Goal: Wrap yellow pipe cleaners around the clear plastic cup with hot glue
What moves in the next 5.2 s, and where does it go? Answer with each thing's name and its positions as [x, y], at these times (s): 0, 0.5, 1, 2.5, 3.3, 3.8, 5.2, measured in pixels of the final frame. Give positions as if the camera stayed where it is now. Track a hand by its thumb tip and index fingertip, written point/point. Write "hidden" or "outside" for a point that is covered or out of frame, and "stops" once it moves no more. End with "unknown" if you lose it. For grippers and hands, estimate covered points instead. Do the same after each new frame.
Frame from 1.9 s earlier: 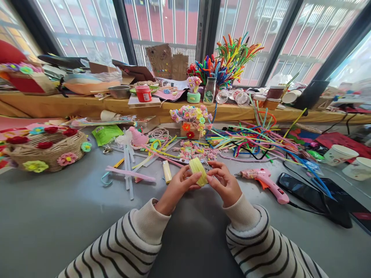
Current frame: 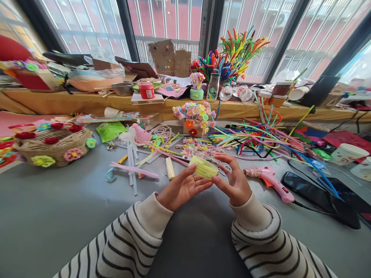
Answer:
left hand: [196, 165]/[208, 164] [204, 173]/[207, 161] [207, 175]/[207, 162] [209, 176]/[208, 163] [198, 164]/[211, 173] [200, 167]/[211, 171] [204, 174]/[203, 155]
right hand: [212, 178]/[215, 160] [213, 178]/[213, 164] [214, 179]/[212, 176] [214, 178]/[216, 180] [211, 184]/[212, 178] [210, 185]/[212, 182] [213, 178]/[209, 174]

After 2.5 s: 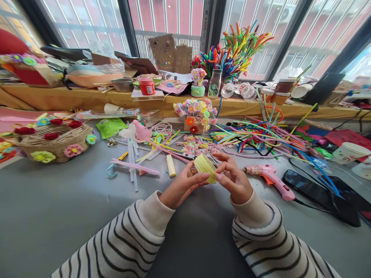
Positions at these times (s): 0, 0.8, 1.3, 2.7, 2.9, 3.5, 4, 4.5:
clear plastic cup wrapped in yellow pipe cleaners: [206, 168] [207, 170] [207, 170] [204, 164] [200, 160] [192, 154] stops
left hand: [210, 174]/[208, 160] [199, 162]/[212, 170] [201, 164]/[212, 168] [205, 171]/[204, 153] [200, 164]/[198, 148] [188, 156]/[190, 147] [183, 153]/[194, 151] [184, 153]/[195, 152]
right hand: [215, 175]/[217, 177] [212, 181]/[213, 176] [211, 182]/[213, 179] [214, 176]/[210, 172] [231, 161]/[222, 155] [231, 141]/[230, 139] [224, 139]/[225, 135] [233, 128]/[235, 124]

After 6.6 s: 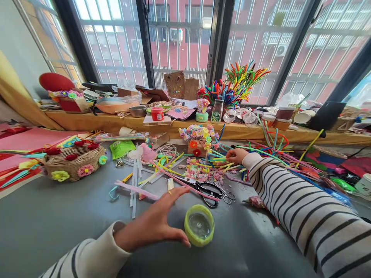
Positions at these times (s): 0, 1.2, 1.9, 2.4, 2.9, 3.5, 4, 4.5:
clear plastic cup wrapped in yellow pipe cleaners: [199, 225] [199, 225] [199, 225] [199, 225] [195, 204] [207, 208] [209, 210] [212, 213]
long yellow pipe cleaner: hidden [220, 156] [199, 126] [253, 166] [302, 227] [262, 241] [264, 245] [260, 239]
left hand: [189, 243]/[193, 190] [212, 159]/[213, 154] [156, 164]/[154, 160] [203, 209]/[201, 203] [196, 212]/[194, 211] [207, 218]/[204, 217] [208, 224]/[207, 216] [207, 230]/[207, 218]

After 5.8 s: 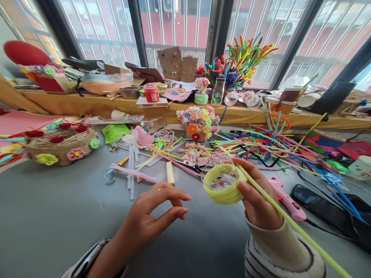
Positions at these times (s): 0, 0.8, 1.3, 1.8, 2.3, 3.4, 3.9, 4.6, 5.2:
clear plastic cup wrapped in yellow pipe cleaners: [224, 184] [237, 176] [236, 176] [235, 176] stops
long yellow pipe cleaner: [282, 213] [308, 220] [308, 220] [309, 223] [315, 230] [316, 224] [311, 219] [317, 224] [315, 223]
right hand: [239, 182]/[237, 162] [254, 172]/[249, 157] [253, 171]/[247, 158] [251, 171]/[246, 158] [249, 172]/[240, 159] [253, 167]/[239, 158] stops

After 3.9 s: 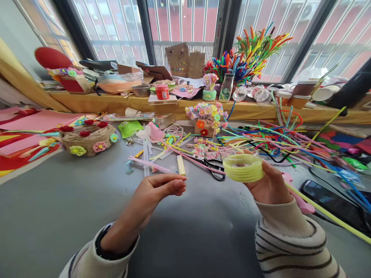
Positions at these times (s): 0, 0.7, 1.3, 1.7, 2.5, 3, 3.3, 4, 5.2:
clear plastic cup wrapped in yellow pipe cleaners: [243, 168] [242, 168] [240, 168] [245, 167] [244, 167] [244, 167] [242, 168] [242, 168] [232, 171]
long yellow pipe cleaner: [316, 206] [322, 210] [320, 209] [323, 210] [318, 208] [318, 208] [316, 209] [320, 211] [279, 214]
left hand: [184, 182]/[185, 181] [233, 197]/[229, 201] [234, 186]/[238, 188] [179, 170]/[178, 172] [173, 163]/[172, 162] [175, 151]/[173, 154] [173, 154]/[170, 138] [166, 151]/[165, 136] [229, 181]/[226, 177]
right hand: [261, 160]/[246, 150] [261, 159]/[246, 150] [260, 162]/[247, 152] [265, 158]/[249, 150] [262, 158]/[247, 150] [261, 159]/[245, 150] [260, 159]/[244, 151] [259, 160]/[243, 151] [233, 177]/[242, 156]

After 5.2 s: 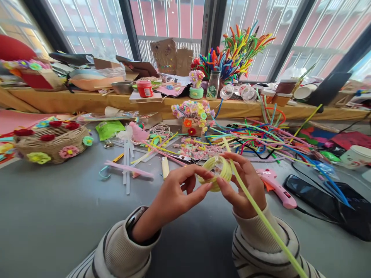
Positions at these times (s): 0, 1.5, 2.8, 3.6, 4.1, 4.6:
clear plastic cup wrapped in yellow pipe cleaners: [216, 173] [209, 177] [214, 193] [212, 188] [208, 183] [212, 201]
long yellow pipe cleaner: [262, 217] [270, 158] [265, 146] [265, 145] [257, 158] [258, 156]
left hand: [212, 185]/[210, 180] [206, 185]/[206, 183] [209, 186]/[212, 190] [210, 187]/[206, 189] [203, 190]/[198, 192] [193, 207]/[192, 206]
right hand: [217, 180]/[226, 156] [251, 162]/[239, 166] [233, 164]/[227, 173] [230, 165]/[223, 175] [235, 162]/[229, 167] [235, 164]/[230, 172]

